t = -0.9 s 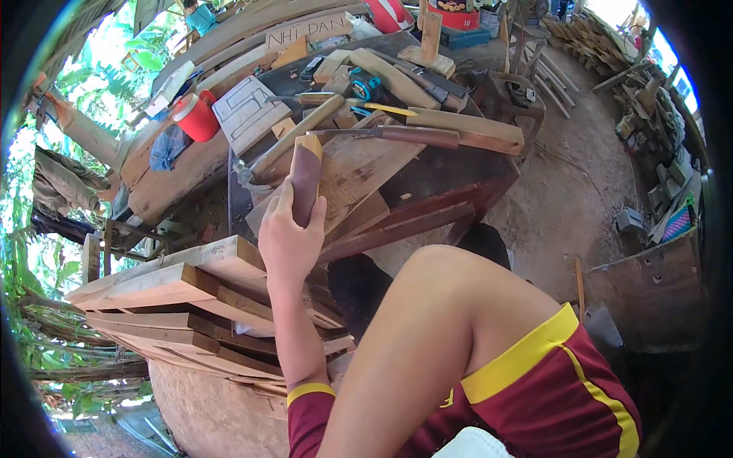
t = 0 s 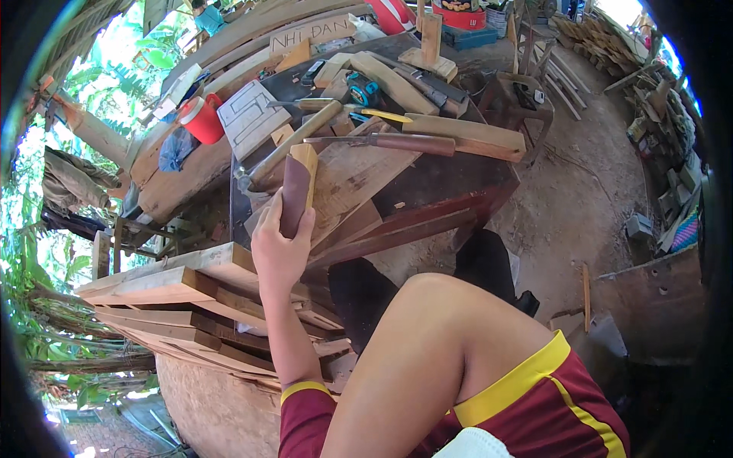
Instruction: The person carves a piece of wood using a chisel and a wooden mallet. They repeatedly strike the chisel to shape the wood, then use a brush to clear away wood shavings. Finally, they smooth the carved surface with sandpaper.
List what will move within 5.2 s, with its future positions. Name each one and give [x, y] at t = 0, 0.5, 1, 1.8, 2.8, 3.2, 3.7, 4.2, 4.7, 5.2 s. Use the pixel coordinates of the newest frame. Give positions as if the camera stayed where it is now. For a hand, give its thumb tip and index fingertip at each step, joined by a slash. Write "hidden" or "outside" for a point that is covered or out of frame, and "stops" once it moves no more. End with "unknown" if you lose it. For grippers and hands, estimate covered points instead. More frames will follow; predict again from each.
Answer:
light wooden block: [301, 188] [306, 183] [291, 211] [294, 215] [296, 211] [299, 207] [301, 207] [301, 208] [300, 210] [301, 199]
dark reddish-brown sandpaper: [294, 196] [295, 191] [318, 212] [293, 169] [291, 223] [292, 248] [296, 212] [291, 195] [291, 168] [290, 168]
left hand: [308, 211]/[283, 190] [308, 207]/[284, 189] [329, 241]/[305, 208] [309, 235]/[266, 241] [319, 234]/[246, 250] [323, 235]/[255, 239] [318, 232]/[277, 225] [319, 234]/[292, 229] [315, 235]/[289, 227] [320, 230]/[288, 223]
right hand: [377, 326]/[373, 311] outside [311, 227]/[320, 184] [303, 170]/[298, 164] [315, 215]/[301, 216] [307, 238]/[295, 238] [315, 208]/[298, 207] [314, 203]/[301, 200] [310, 174]/[300, 175] [305, 173]/[298, 170]

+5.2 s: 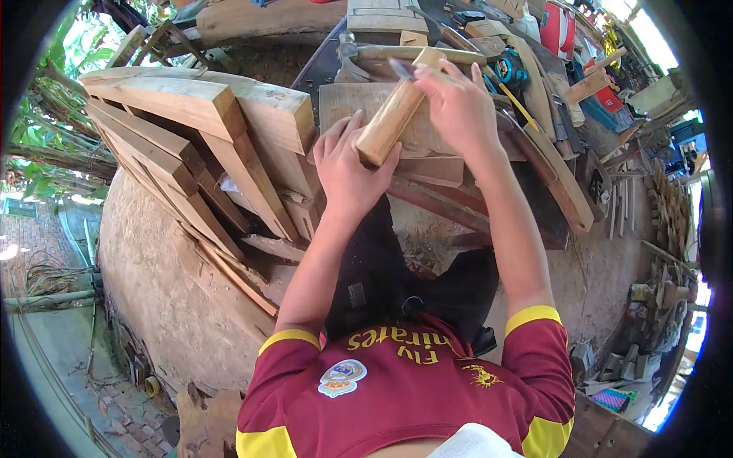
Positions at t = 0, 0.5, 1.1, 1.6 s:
right hand: [423, 89]/[416, 81] [424, 96]/[413, 91] [429, 73]/[420, 66] [420, 85]/[410, 79]

